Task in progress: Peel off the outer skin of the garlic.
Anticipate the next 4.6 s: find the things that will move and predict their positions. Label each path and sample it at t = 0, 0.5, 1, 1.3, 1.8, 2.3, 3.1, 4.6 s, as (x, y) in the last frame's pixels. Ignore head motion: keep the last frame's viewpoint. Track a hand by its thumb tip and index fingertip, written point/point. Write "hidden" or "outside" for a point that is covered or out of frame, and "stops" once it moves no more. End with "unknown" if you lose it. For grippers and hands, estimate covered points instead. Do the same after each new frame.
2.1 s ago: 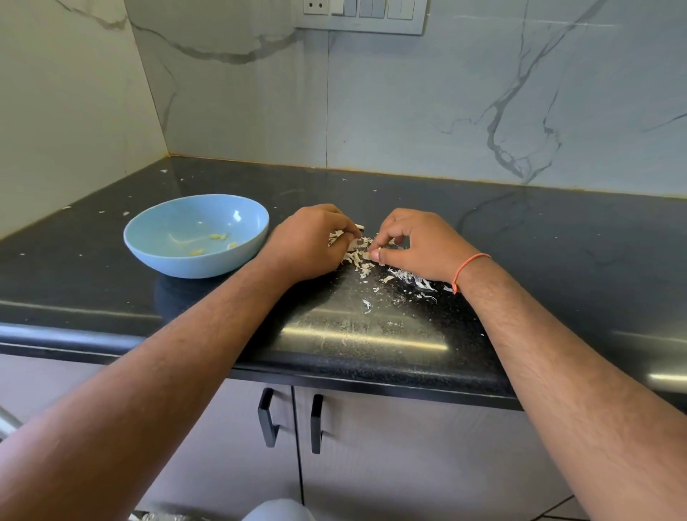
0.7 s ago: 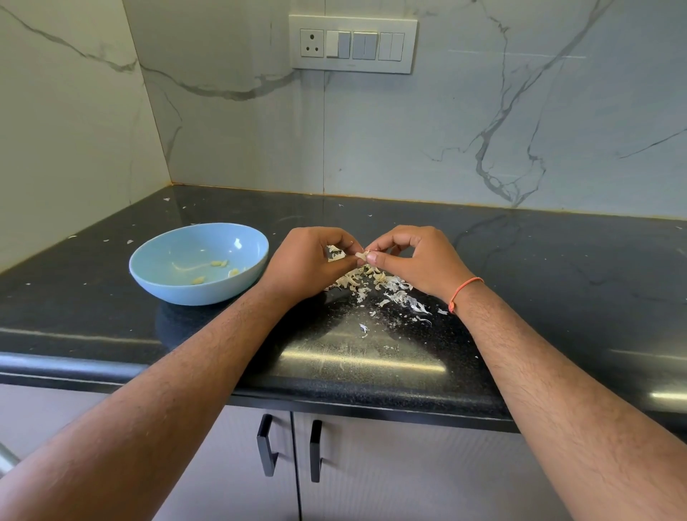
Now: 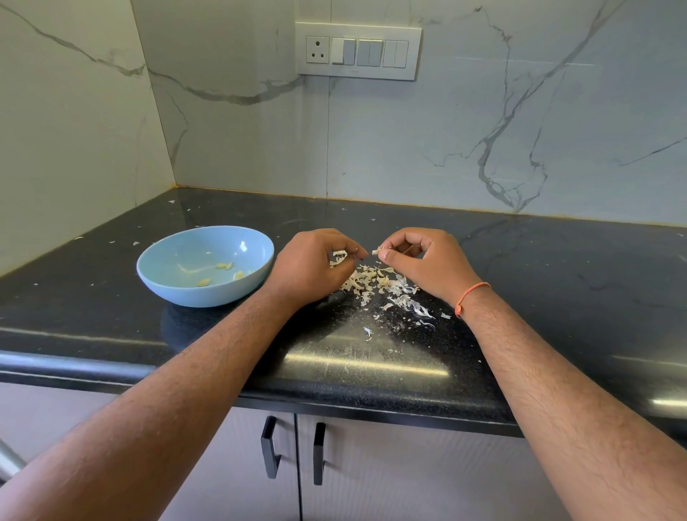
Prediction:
small garlic clove: (375, 252) (375, 282) (375, 266) (373, 267) (373, 261) (375, 254) (361, 255) hidden
left hand: (354, 257)/(365, 254) (370, 283)/(368, 277) (369, 268)/(368, 256) (374, 269)/(376, 260) (374, 265)/(369, 263) (370, 255)/(368, 254) (360, 243)/(362, 251) (355, 251)/(345, 246)
right hand: (382, 252)/(382, 253) (382, 287)/(379, 282) (389, 260)/(390, 243) (382, 273)/(377, 247) (380, 261)/(380, 246) (382, 250)/(383, 241) (389, 243)/(388, 244) (410, 297)/(435, 272)

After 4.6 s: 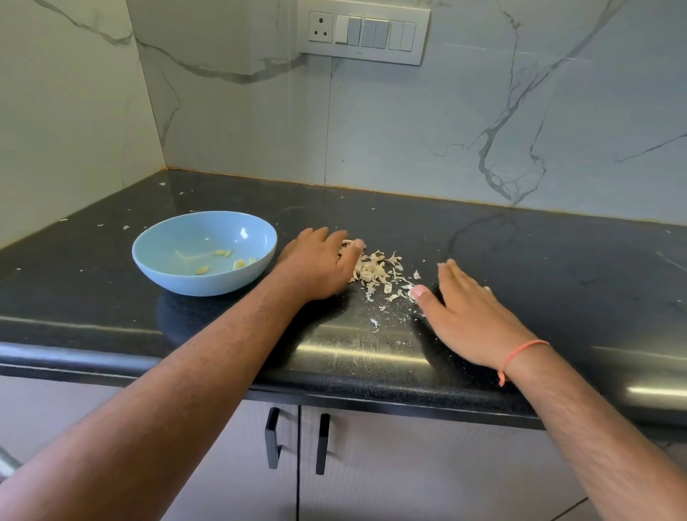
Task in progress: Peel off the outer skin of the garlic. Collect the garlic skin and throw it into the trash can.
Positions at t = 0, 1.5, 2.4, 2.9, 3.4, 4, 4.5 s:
pile of garlic skins: (376, 272) (376, 272) (351, 286) (340, 276) (357, 287) (364, 277) (359, 269)
left hand: (360, 241)/(347, 235) (363, 201)/(359, 213) (310, 227)/(323, 236) (284, 214)/(296, 218) (286, 218)/(300, 218) (298, 220)/(308, 222) (345, 278)/(335, 252)
right hand: (417, 288)/(440, 264) (423, 262)/(422, 265) (353, 319)/(352, 258) (319, 288)/(310, 275) (317, 273)/(311, 268) (350, 275)/(343, 264) (346, 265)/(338, 246)

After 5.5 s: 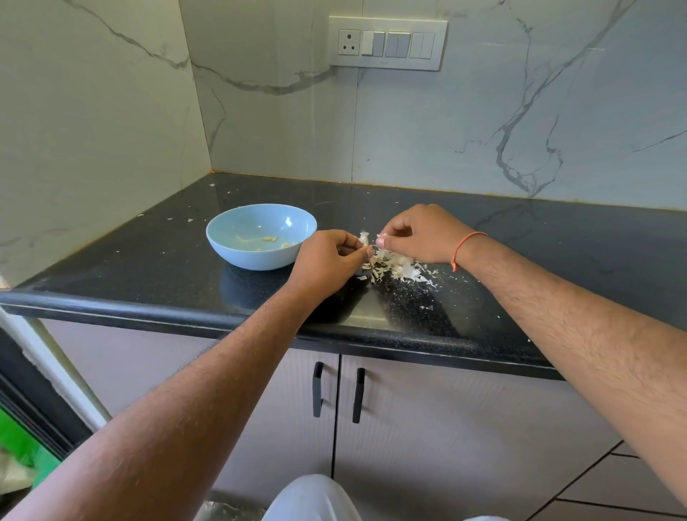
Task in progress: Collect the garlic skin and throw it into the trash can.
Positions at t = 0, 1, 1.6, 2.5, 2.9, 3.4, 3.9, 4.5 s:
pile of garlic skins: (391, 264) (408, 266) (368, 265) (388, 250) (413, 264) (414, 258) (418, 233) (293, 311)
left hand: (370, 250)/(364, 252) (397, 241)/(382, 234) (318, 191)/(345, 193) (323, 194)/(348, 196) (335, 195)/(362, 200) (332, 194)/(362, 200) (346, 194)/(370, 192) (221, 302)/(271, 267)
right hand: (378, 239)/(381, 243) (438, 245)/(451, 243) (358, 248)/(365, 228) (382, 249)/(387, 261) (414, 279)/(404, 236) (390, 259)/(403, 261) (406, 211)/(419, 222) (265, 275)/(246, 286)

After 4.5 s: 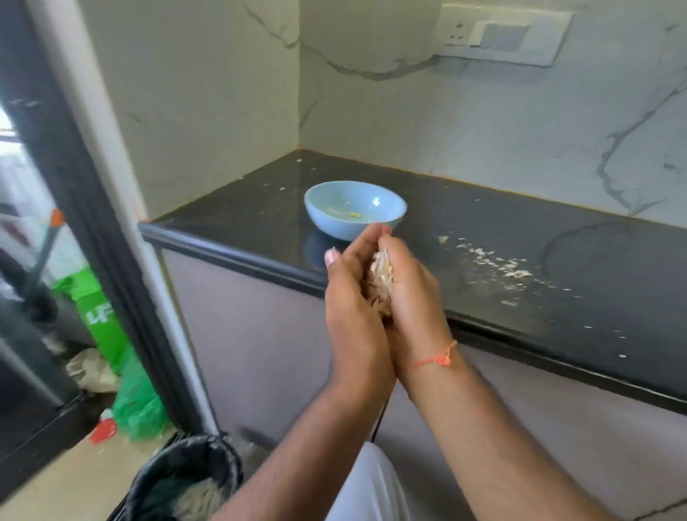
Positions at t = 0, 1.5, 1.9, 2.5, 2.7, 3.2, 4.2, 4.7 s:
pile of garlic skins: (379, 281) (195, 502) (189, 505) (189, 505) (189, 505) hidden hidden hidden
left hand: (336, 255)/(380, 233) (140, 478)/(177, 471) unknown
right hand: (375, 239)/(355, 246) (164, 461)/(155, 464) unknown

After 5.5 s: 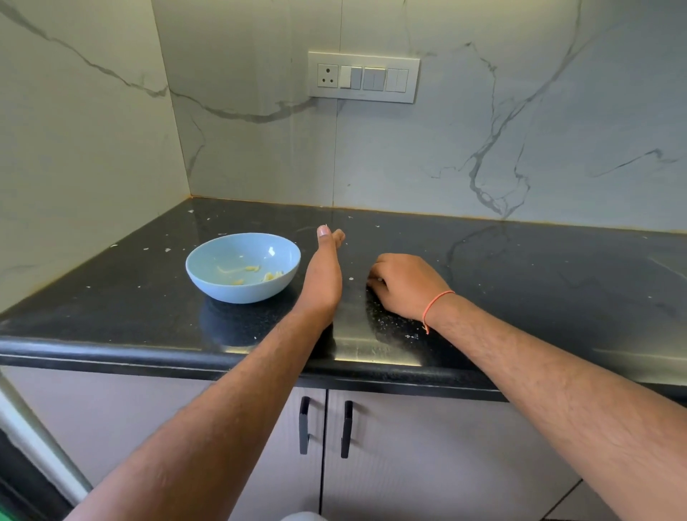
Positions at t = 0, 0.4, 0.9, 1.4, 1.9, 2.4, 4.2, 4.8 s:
left hand: (323, 227)/(340, 229) (323, 227)/(345, 230) (330, 229)/(348, 232) (325, 250)/(343, 252) (65, 437)/(131, 401) outside outside (163, 365)/(186, 320)
right hand: (370, 278)/(378, 287) (391, 287)/(395, 291) (407, 296)/(395, 296) (366, 304)/(360, 293) (120, 466)/(108, 453) outside unknown

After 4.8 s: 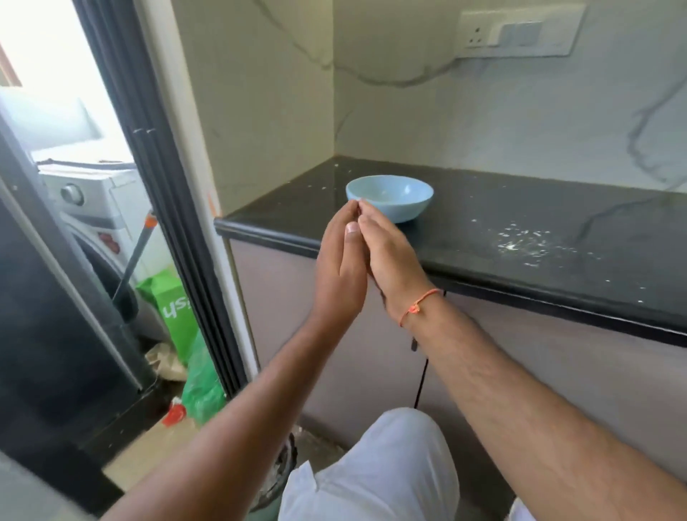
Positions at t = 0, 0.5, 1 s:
light blue bowl: (391, 197) (386, 201) (526, 223)
left hand: (352, 226)/(368, 201) (355, 180)/(349, 177) (489, 190)/(474, 182)
right hand: (360, 220)/(353, 201) (419, 188)/(421, 171) (581, 210)/(571, 189)

